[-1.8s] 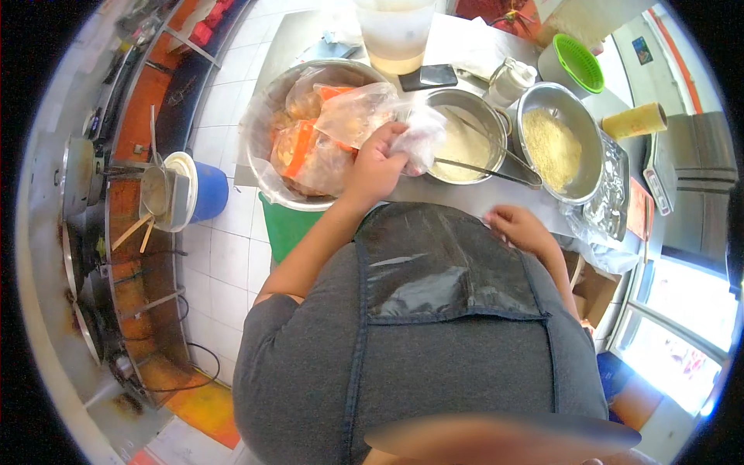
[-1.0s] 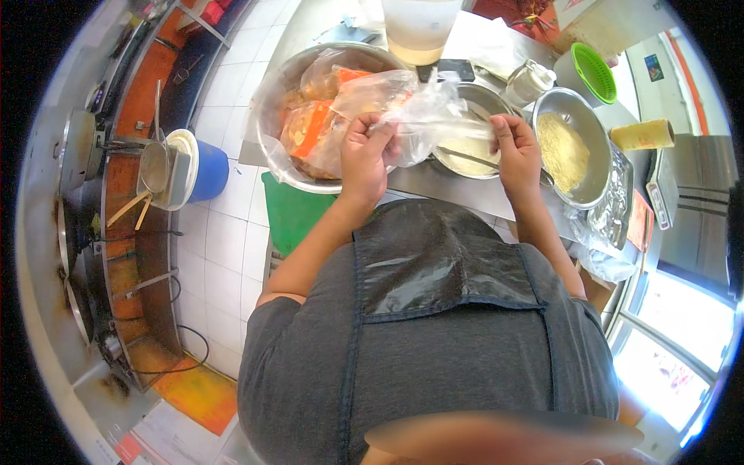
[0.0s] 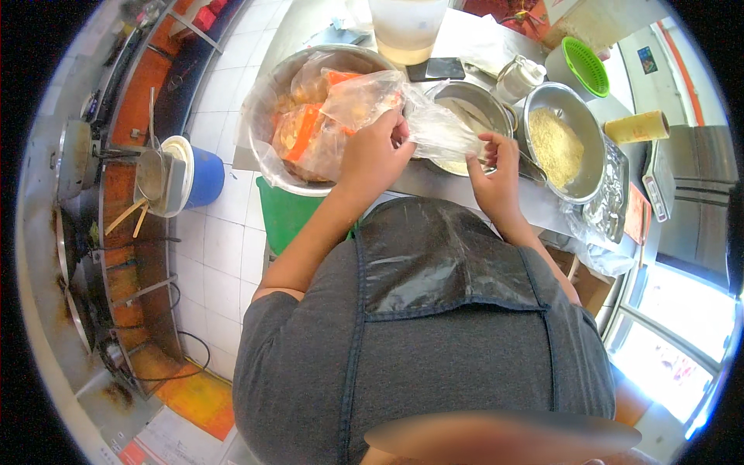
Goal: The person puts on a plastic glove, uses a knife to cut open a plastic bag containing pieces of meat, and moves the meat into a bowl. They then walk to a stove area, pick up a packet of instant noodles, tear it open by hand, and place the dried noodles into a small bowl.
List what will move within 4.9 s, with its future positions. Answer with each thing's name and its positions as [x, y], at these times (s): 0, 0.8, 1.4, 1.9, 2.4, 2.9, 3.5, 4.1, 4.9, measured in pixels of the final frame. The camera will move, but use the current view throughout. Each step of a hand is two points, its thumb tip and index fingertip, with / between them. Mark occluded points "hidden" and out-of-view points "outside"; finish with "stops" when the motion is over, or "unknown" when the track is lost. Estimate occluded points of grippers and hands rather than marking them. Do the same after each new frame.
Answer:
clear plastic glove: [439, 128] [467, 126] [479, 112] [465, 130] [463, 124] [483, 119] [499, 99] [543, 87] [562, 84]
left hand: [411, 140]/[403, 134] [456, 167]/[463, 155] [455, 158]/[461, 147] [424, 115]/[411, 97] [419, 127]/[418, 138] [408, 126]/[396, 139] [493, 153]/[505, 143] [510, 154]/[512, 152] [488, 90]/[481, 85]
right hand: [474, 154]/[475, 149] [486, 124]/[470, 104] [515, 108]/[473, 90] [509, 118]/[441, 101] [494, 119]/[457, 105] [535, 119]/[489, 81] [533, 89]/[506, 59] [591, 90]/[557, 41] [580, 61]/[594, 13]

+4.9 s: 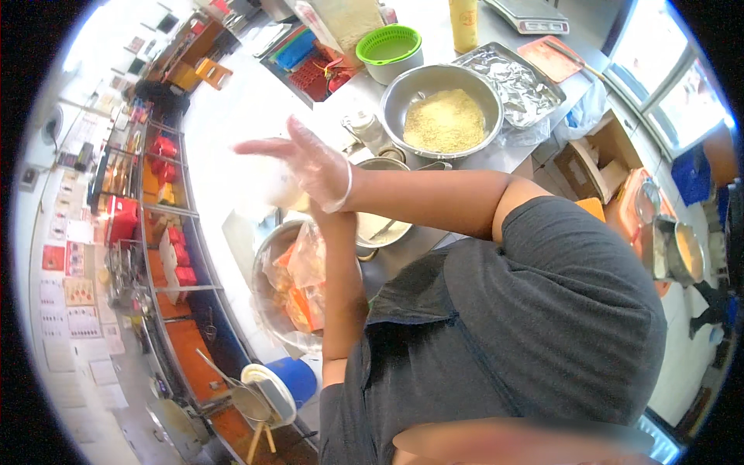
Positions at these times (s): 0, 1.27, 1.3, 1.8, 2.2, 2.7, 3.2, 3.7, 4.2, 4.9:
knife with wooden handle: [570, 56] [570, 56] [570, 56] [566, 56] [571, 62] [592, 28] [418, 106] [331, 246] [338, 243] [335, 214]
clear plastic bag of meat: [308, 256] [308, 256] [308, 256] [308, 256] [308, 256] [308, 256] [324, 256] [322, 285] [319, 285] [321, 272]
clear plastic glove: [312, 165] [512, 42] [514, 41] [588, 79] [589, 84] [604, 69] [493, 97] [392, 208] [389, 197] [394, 176]
left hand: [339, 181]/[334, 182] [510, 58]/[511, 52] [511, 61]/[511, 56] [455, 84]/[450, 85] [424, 135]/[417, 138] [292, 275]/[286, 289] [303, 235]/[310, 247] [317, 256]/[317, 258] [308, 249]/[309, 251] [320, 259]/[320, 266]
right hand: [291, 147]/[262, 103] [484, 39]/[482, 39] [487, 31]/[486, 32] [574, 66]/[577, 64] [574, 67]/[576, 65] [588, 51]/[587, 47] [459, 101]/[454, 97] [363, 229]/[371, 222] [362, 224]/[368, 215] [369, 201]/[366, 187]

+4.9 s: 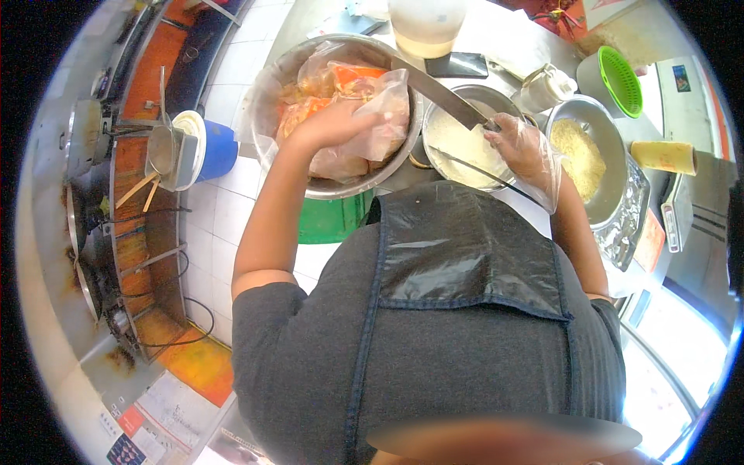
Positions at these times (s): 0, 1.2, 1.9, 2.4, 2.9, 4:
knife with wooden handle: [453, 105] [414, 105] [414, 129] [424, 125] [428, 131] [440, 107]
clear plastic bag of meat: [374, 126] [381, 137] [379, 144] [386, 146] [390, 139] [370, 133]
clear plastic glove: [527, 155] [472, 145] [468, 167] [462, 160] [474, 170] [505, 161]
left hand: [387, 113]/[369, 110] [370, 115]/[362, 116] [391, 106]/[384, 108] [404, 99]/[398, 101] [412, 90]/[406, 93] [340, 112]/[330, 112]
right hand: [488, 136]/[495, 122] [437, 125]/[442, 127] [428, 147]/[441, 152] [428, 141]/[441, 144] [437, 149]/[450, 154] [466, 133]/[469, 144]

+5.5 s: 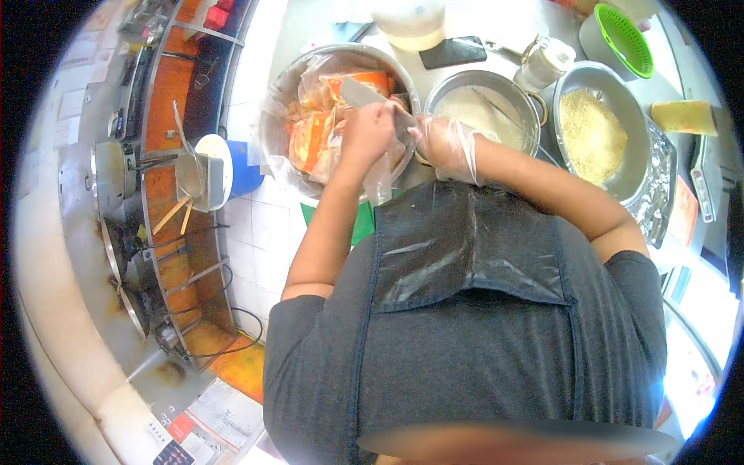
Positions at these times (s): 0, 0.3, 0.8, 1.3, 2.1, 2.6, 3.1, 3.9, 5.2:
knife with wooden handle: [400, 119] [397, 128] [411, 109] [382, 124] [411, 142] [394, 138] [388, 141] [420, 111] [411, 148]
clear plastic bag of meat: [378, 157] [374, 158] [369, 143] [373, 151] [380, 163] [368, 153] [362, 152] [376, 138] [379, 153]
clear plastic glove: [448, 146] [453, 153] [478, 142] [447, 150] [451, 153] [442, 152] [448, 162] [493, 136] [474, 153]
left hand: [385, 103]/[382, 116] [383, 97]/[380, 115] [358, 117]/[350, 125] [360, 131]/[347, 136] [404, 120]/[390, 124] [386, 91]/[369, 101] [375, 74]/[360, 89] [385, 82]/[359, 98] [388, 146]/[358, 140]
right hand: [419, 144]/[428, 145] [416, 144]/[426, 143] [436, 126]/[445, 127] [409, 139]/[417, 141] [421, 152]/[429, 149] [407, 146]/[415, 145] [410, 155]/[419, 150] [449, 131]/[459, 125] [435, 155]/[445, 148]

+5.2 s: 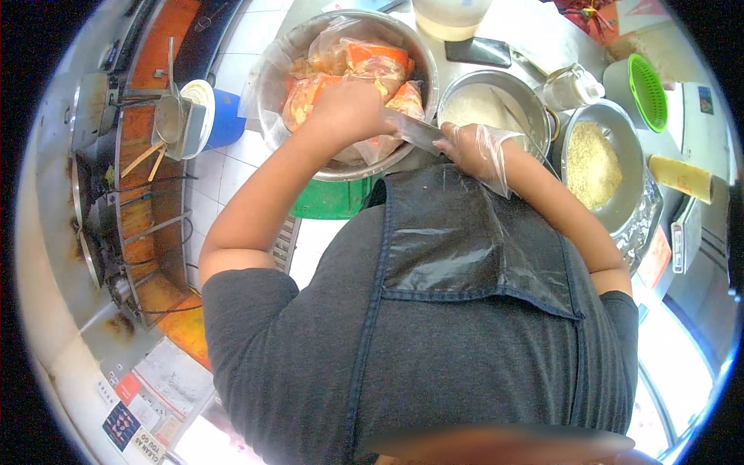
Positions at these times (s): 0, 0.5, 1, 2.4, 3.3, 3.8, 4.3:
knife with wooden handle: [416, 133] [444, 96] [445, 84] [430, 72] [392, 79] [434, 52] [458, 61]
orange-striped plastic bag of meat: [305, 102] [307, 109] [310, 101] [310, 102] [359, 98] [339, 47] [371, 76]
clear plastic glove: [479, 153] [520, 142] [528, 140] [513, 136] [444, 131] [472, 116] [513, 148]
left hand: [394, 124]/[363, 112] [302, 97]/[288, 97] [277, 79]/[265, 86] [294, 129]/[300, 110] [342, 99]/[345, 72] [300, 25]/[295, 9] [339, 69]/[333, 53]
right hand: [441, 145]/[450, 140] [479, 121]/[488, 121] [483, 117]/[495, 113] [465, 106]/[466, 114] [413, 127]/[406, 120] [449, 88]/[442, 94] [482, 106]/[475, 109]

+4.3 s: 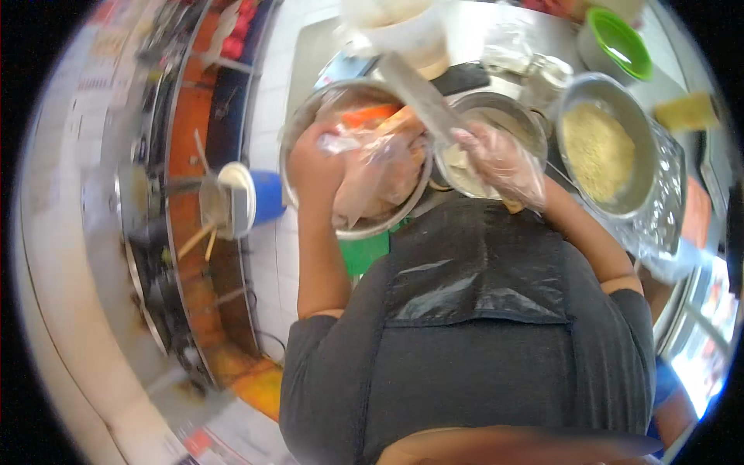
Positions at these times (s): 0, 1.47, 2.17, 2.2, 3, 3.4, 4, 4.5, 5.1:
knife with wooden handle: [429, 105] [360, 131] [379, 151] [379, 151] [384, 161] [389, 160] [389, 99] [413, 93] [425, 85]
clear plastic bag of meat: [389, 174] [389, 174] [389, 174] [389, 174] [389, 174] [389, 174] [389, 174] [392, 152] [397, 150]
orange-striped plastic bag of meat: [358, 149] [341, 172] [351, 174] [351, 171] [361, 149] [366, 156] [354, 155] [320, 159] [349, 159]
clear plastic glove: [506, 163] [440, 139] [438, 164] [442, 168] [428, 170] [420, 168] [466, 131] [487, 129] [510, 130]
left hand: [338, 147]/[328, 135] [320, 171]/[319, 156] [358, 123]/[354, 108] [353, 119]/[349, 104] [381, 101]/[380, 86] [385, 92]/[383, 85] [328, 75]/[339, 98] [371, 207]/[374, 175] [363, 177]/[349, 178]
right hand: [462, 137]/[462, 141] [395, 136]/[403, 130] [405, 164]/[407, 150] [407, 165]/[411, 152] [392, 142]/[393, 133] [411, 188]/[405, 175] [410, 121]/[417, 114] [436, 105]/[448, 121] [458, 104]/[473, 121]

